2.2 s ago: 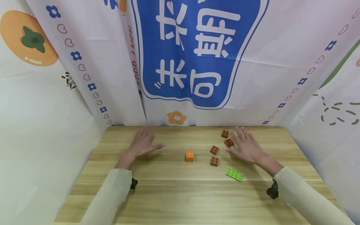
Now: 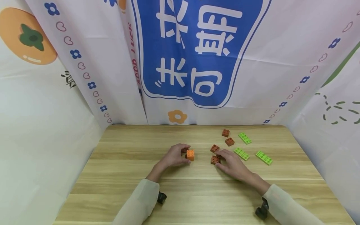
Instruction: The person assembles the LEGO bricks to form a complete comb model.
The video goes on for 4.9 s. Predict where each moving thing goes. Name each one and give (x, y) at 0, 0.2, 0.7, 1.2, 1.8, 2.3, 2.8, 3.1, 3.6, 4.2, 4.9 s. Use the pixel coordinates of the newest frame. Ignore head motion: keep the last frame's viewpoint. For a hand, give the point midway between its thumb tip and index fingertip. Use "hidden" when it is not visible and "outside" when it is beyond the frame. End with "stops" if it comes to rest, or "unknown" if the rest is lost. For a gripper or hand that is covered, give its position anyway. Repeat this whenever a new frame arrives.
brown square brick: (215, 160) (215, 160) (214, 160) (211, 157) (205, 153) (199, 151) (194, 150) (192, 151) stops
right hand: (210, 158) (210, 159) (208, 158) (206, 157) (199, 154) (194, 152) (189, 150) (187, 151) stops

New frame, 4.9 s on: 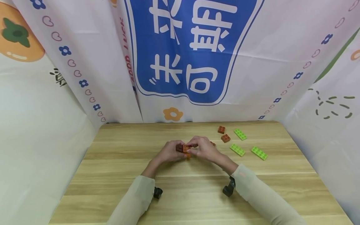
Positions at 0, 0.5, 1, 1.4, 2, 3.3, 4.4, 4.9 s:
lime green rectangular plate: hidden (230, 171) (230, 171) (230, 171) (230, 171) (231, 168) (223, 163) (216, 157)
right hand: (181, 148) (184, 147) (192, 149) (199, 153) (211, 159) (222, 169) (215, 163) (208, 158)

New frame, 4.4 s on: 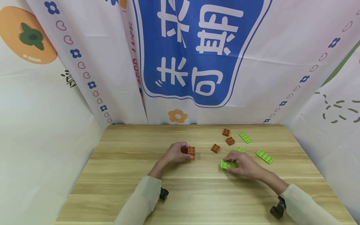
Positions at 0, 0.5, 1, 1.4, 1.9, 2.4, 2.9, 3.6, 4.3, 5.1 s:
lime green rectangular plate: (228, 165) (221, 159) (214, 155) (209, 151) (202, 149) (198, 148) stops
right hand: (220, 165) (212, 160) (206, 155) (201, 152) (194, 150) (189, 149) (187, 149) (186, 149) (186, 149) (204, 142)

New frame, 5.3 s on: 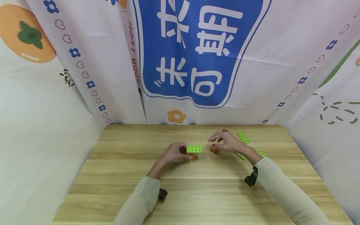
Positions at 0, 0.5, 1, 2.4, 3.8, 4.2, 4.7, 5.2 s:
brown square brick: (214, 149) (214, 149) (214, 149) (214, 147) (202, 143) (197, 144) (193, 145) (192, 145)
right hand: (206, 144) (209, 147) (209, 149) (209, 147) (196, 144) (191, 145) (187, 147) (185, 147)

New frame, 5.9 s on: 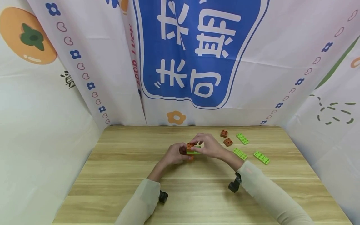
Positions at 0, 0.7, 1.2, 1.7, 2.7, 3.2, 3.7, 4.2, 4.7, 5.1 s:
right hand: (185, 147) (184, 148) (184, 148) (184, 147) (207, 145) (219, 147) (227, 149) (230, 153) stops

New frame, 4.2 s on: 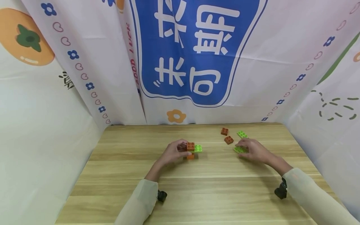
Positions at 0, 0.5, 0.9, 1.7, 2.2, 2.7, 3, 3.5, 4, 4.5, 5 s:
lime green rectangular plate: (241, 151) (241, 150) (241, 151) (240, 149) (234, 148) (227, 146) (223, 145) (215, 144) (209, 143) (202, 144) (197, 144)
right hand: (231, 151) (232, 151) (232, 151) (231, 150) (226, 149) (220, 147) (215, 146) (207, 144) (200, 143) (194, 145) (189, 145)

